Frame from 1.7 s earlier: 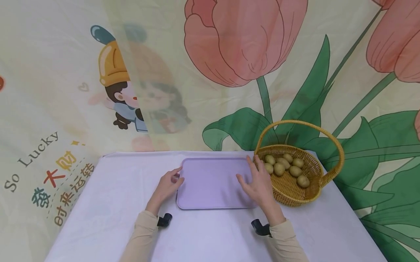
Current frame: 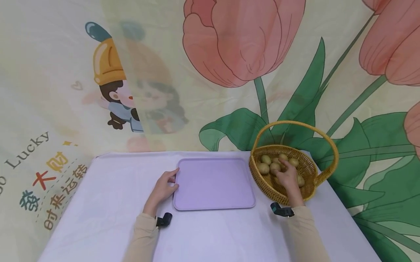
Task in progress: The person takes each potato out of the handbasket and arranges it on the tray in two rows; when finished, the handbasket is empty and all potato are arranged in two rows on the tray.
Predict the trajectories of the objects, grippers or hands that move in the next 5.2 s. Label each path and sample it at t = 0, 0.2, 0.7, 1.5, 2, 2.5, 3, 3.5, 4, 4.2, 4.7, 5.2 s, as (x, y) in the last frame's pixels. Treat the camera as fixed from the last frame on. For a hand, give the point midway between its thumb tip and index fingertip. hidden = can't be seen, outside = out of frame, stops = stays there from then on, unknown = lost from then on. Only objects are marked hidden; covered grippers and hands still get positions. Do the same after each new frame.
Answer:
small yellow-brown potato: (275, 168) (275, 168) (275, 168) (276, 167) (277, 166) (277, 163) (275, 163) (270, 162) (264, 162) (261, 161) (251, 162) (233, 165)
right hand: (277, 165) (277, 165) (277, 166) (277, 166) (280, 164) (279, 162) (276, 162) (272, 161) (266, 160) (263, 160) (252, 162) (233, 165)

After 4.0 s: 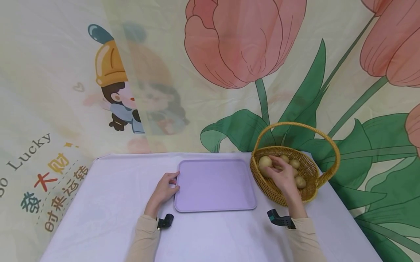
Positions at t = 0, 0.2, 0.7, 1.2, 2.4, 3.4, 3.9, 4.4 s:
small yellow-brown potato: (265, 163) (262, 162) (253, 163) (234, 166) (198, 169) (195, 171) stops
right hand: (267, 162) (264, 161) (253, 163) (234, 166) (198, 169) (194, 170) stops

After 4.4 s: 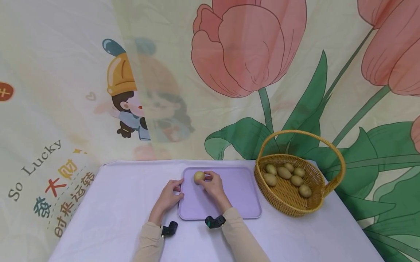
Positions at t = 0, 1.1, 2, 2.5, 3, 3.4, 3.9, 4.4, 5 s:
right hand: (199, 178) (206, 178) (221, 169) (244, 162) (266, 163) (273, 170) (272, 175) stops

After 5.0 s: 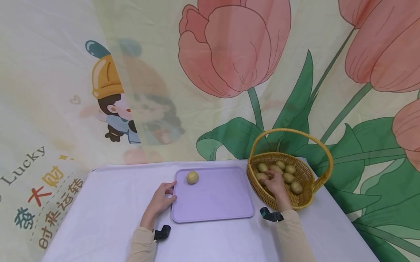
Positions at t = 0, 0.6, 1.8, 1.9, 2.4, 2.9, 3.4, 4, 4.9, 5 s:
oval yellow-brown potato: (262, 178) (264, 170) (228, 173) (224, 176) (215, 178) (207, 179) stops
right hand: (263, 176) (265, 170) (229, 173) (225, 175) (215, 178) (207, 179) (206, 178) (205, 178) (221, 169) (225, 167)

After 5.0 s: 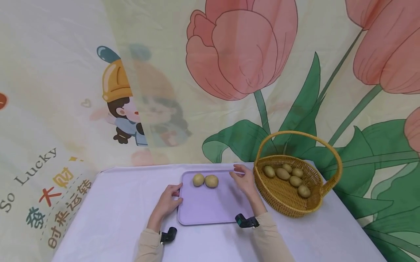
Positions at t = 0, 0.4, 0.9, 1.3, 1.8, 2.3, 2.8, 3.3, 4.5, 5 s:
right hand: (231, 170) (247, 163) (269, 163) (273, 167) (272, 169) (271, 171) (269, 170) (269, 170) (273, 170) (272, 172)

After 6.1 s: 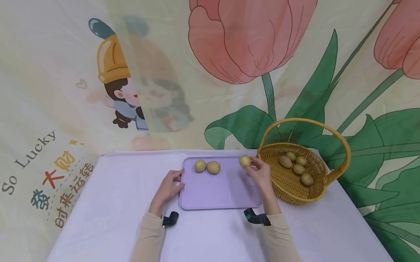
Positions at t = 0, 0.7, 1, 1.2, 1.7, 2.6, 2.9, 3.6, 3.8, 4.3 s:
small yellow-brown potato: (245, 162) (228, 169) stops
right hand: (247, 163) (229, 169) (228, 170) (228, 169) (226, 168) (238, 159) (253, 149) (292, 151) (291, 153) (288, 157)

